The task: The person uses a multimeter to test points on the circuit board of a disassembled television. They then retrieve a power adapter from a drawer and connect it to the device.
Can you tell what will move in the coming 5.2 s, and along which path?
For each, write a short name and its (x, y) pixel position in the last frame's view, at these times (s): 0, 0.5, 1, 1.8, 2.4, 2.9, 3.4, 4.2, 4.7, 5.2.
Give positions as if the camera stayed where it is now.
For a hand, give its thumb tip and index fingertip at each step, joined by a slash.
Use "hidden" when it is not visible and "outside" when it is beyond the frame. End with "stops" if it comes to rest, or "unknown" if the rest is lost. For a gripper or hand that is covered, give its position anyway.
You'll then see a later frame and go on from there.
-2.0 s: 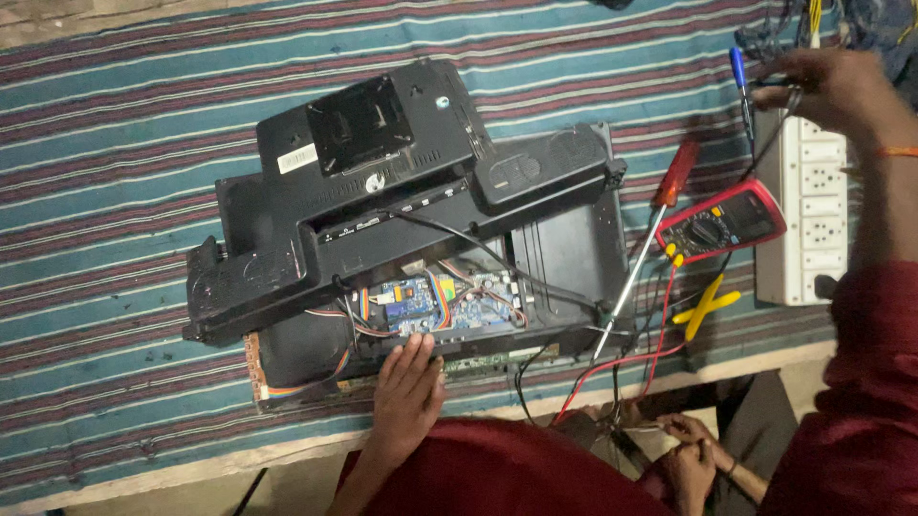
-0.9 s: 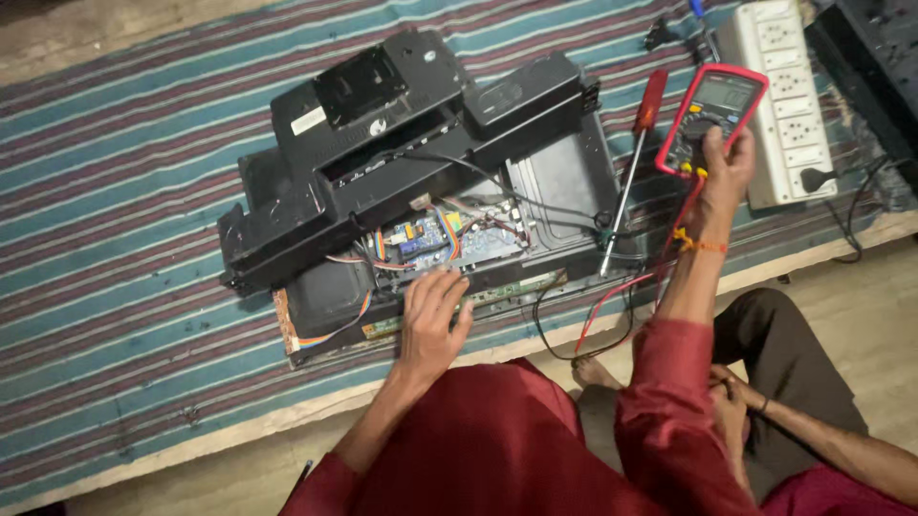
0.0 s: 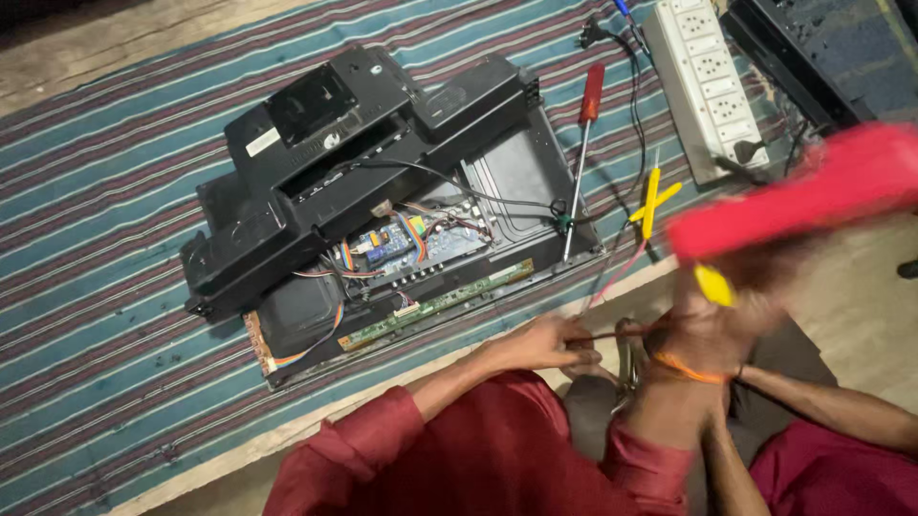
red digital multimeter: (796, 198) (749, 195) (718, 193) (682, 155) (682, 155) (682, 155) (668, 164) (654, 172) (659, 175) (667, 176)
yellow probe with red lead: (651, 202) (666, 217) (530, 320) (518, 323) (623, 266) (458, 302) (414, 310) (426, 320) (446, 321) (452, 319)
yellow probe with black lead: (657, 202) (660, 203) (558, 334) (521, 340) (629, 266) (452, 305) (420, 307) (432, 317) (451, 318) (457, 317)
left hand: (588, 355)/(583, 352) (602, 357)/(632, 357) (638, 402)/(658, 437) (504, 188)/(531, 194) (506, 330)/(492, 280) (484, 297)/(476, 294) (451, 297)/(444, 309) (458, 303)/(451, 314) (475, 303)/(466, 311) (481, 301)/(469, 311)
right hand: (741, 225)/(745, 200) (904, 287)/(902, 270) (713, 206)/(730, 189) (548, 346)/(542, 346) (698, 313)/(664, 320) (550, 296)/(539, 243) (671, 189)/(672, 177) (673, 182)/(678, 171) (642, 185)/(655, 191) (654, 183)/(640, 197)

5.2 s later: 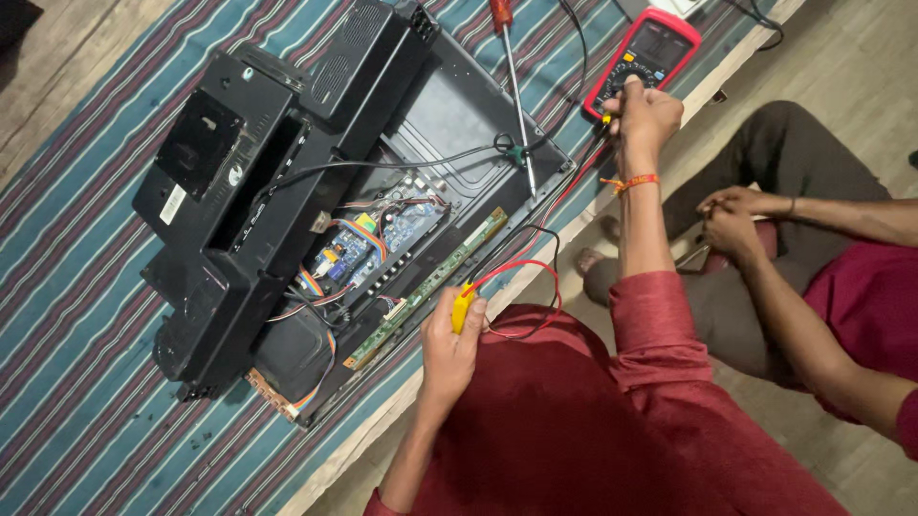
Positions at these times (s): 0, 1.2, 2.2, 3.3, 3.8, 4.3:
red digital multimeter: (643, 64) (626, 56) (584, 98) stops
yellow probe with red lead: (462, 308) (457, 318) (448, 354) (302, 302) (300, 298) (300, 293)
yellow probe with black lead: (466, 304) (462, 314) (464, 331) (414, 254) (398, 258) (399, 261)
left hand: (481, 300)/(473, 311) (479, 314)/(468, 322) (470, 336)/(464, 301) (317, 288)/(305, 282) (317, 283)/(308, 278) (319, 277)/(314, 274)
right hand: (630, 76)/(618, 98) (625, 70)/(620, 94) (472, 340)/(463, 323) (387, 259)/(388, 250) (373, 266)/(370, 254) (376, 266)/(372, 257)

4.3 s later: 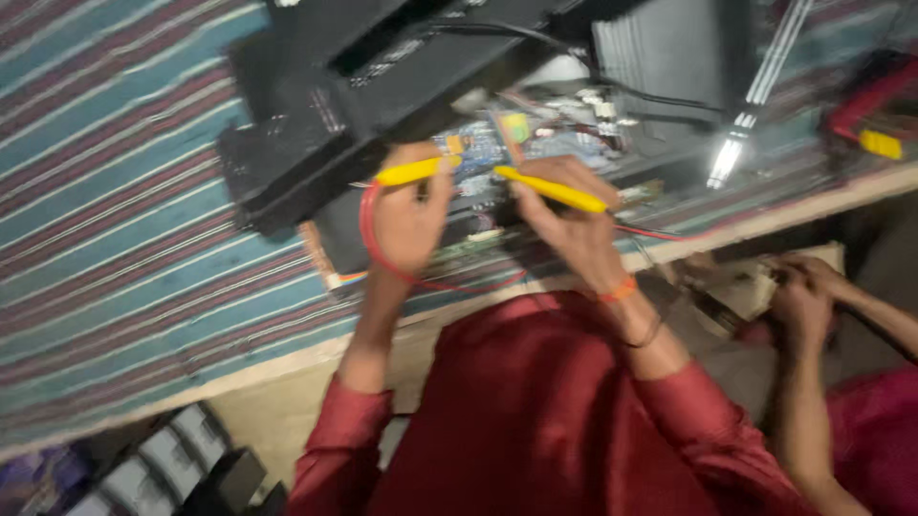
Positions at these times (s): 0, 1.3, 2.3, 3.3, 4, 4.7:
yellow probe with red lead: (416, 171) (416, 174) (418, 171) (424, 177) (405, 254) (415, 258)
yellow probe with black lead: (552, 189) (554, 188) (557, 189) (559, 195) (614, 203) (620, 193)
left hand: (446, 161)/(440, 154) (444, 164)/(439, 158) (450, 159)/(444, 159) (452, 168)/(446, 166) (432, 231)/(427, 218) (445, 238)/(437, 225)
right hand: (520, 182)/(522, 169) (521, 188)/(525, 174) (528, 188)/(536, 172) (526, 193)/(531, 176) (577, 187)/(587, 178) (584, 179)/(593, 168)

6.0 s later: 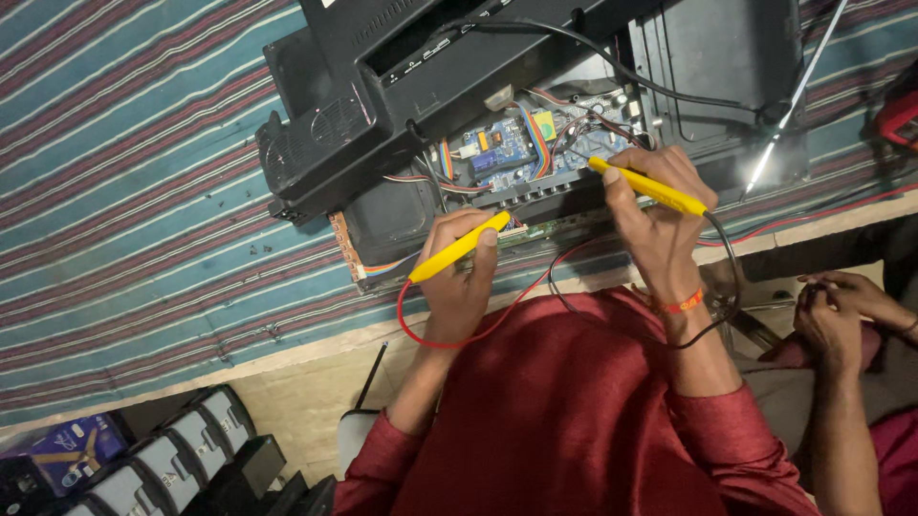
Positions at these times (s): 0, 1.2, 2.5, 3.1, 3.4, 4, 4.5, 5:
yellow probe with red lead: (459, 248) (466, 248) (462, 249) (450, 255) (442, 259) (442, 243) (485, 263) (505, 303)
yellow probe with black lead: (648, 186) (680, 211) (619, 214) (623, 212) (647, 224) (659, 220) (608, 241) (536, 295)
left hand: (492, 232)/(485, 220) (498, 234)/(491, 221) (494, 235)/(487, 221) (478, 242)/(472, 228) (467, 247)/(464, 235) (471, 231)/(466, 218) (510, 256)/(502, 229) (516, 286)/(514, 239)
right hand: (610, 171)/(618, 164) (650, 188)/(659, 172) (583, 196)/(589, 187) (589, 193)/(595, 189) (612, 202)/(616, 195) (624, 200)/(629, 191) (572, 238)/(583, 216) (531, 303)/(515, 272)

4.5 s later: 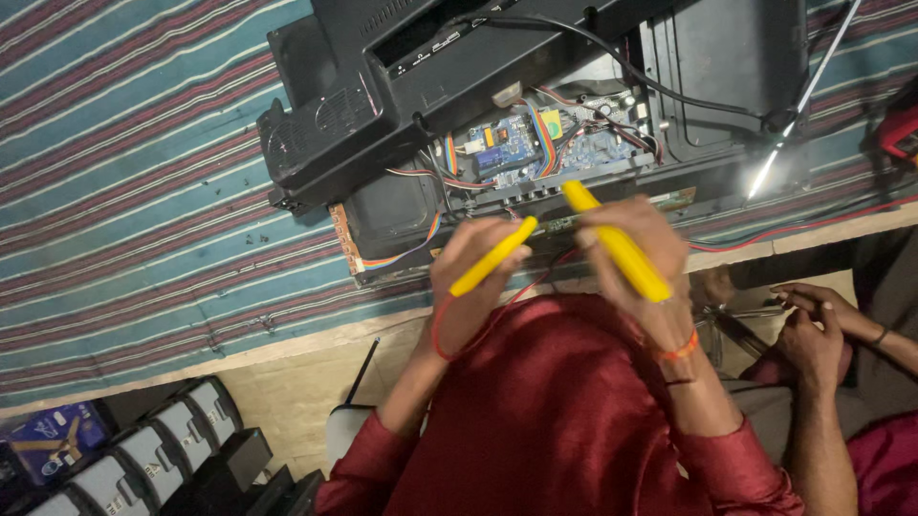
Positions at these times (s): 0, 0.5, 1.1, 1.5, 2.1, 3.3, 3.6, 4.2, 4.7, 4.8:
yellow probe with red lead: (492, 258) (511, 299) (716, 236) (684, 232) (658, 206) (643, 197) (647, 197) (648, 195) stops
yellow probe with black lead: (617, 241) (543, 292) (447, 272) (460, 255) (460, 250) stops
left hand: (518, 253)/(511, 225) (522, 282)/(523, 235) (482, 245)/(482, 225) (493, 232)/(493, 217) (494, 226)/(493, 210) (497, 222)/(498, 208) stops
right hand: (581, 236)/(593, 214) (537, 300)/(523, 268) (686, 239)/(704, 218) (627, 218)/(656, 202) (614, 186)/(633, 174) (606, 178)/(625, 164) (608, 179)/(625, 166) (610, 175)/(627, 162) (616, 173)/(628, 166) (618, 173)/(629, 165)

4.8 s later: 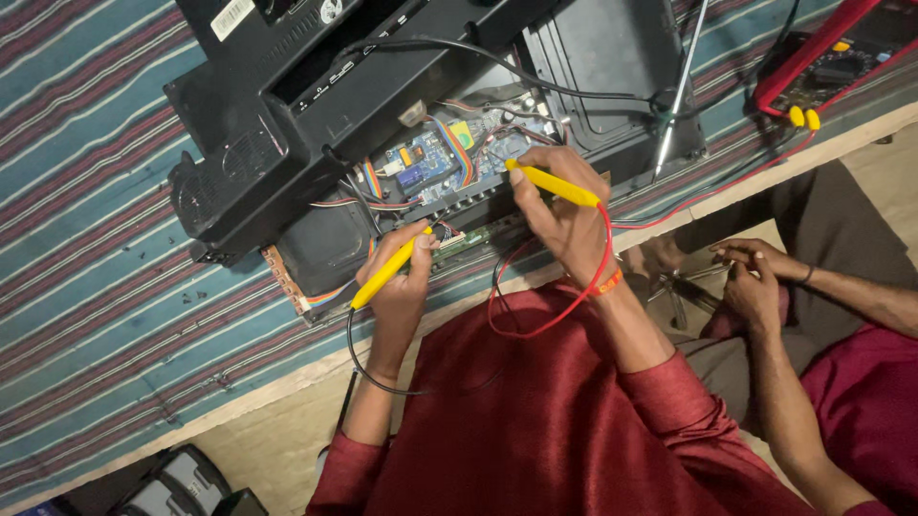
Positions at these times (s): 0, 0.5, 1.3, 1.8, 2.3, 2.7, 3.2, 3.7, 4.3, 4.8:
yellow probe with red lead: (552, 183) (555, 181) (566, 190) (559, 186) (547, 206) (533, 222) (561, 185) (559, 148) (567, 136) (573, 132)
right hand: (517, 173)/(527, 163) (517, 169)/(526, 162) (519, 182)/(530, 171) (514, 182)/(521, 171) (506, 199)/(510, 187) (496, 209)/(502, 195) (526, 169)/(536, 156) (520, 141)/(528, 125) (526, 133)/(532, 126) (528, 121)/(540, 124)

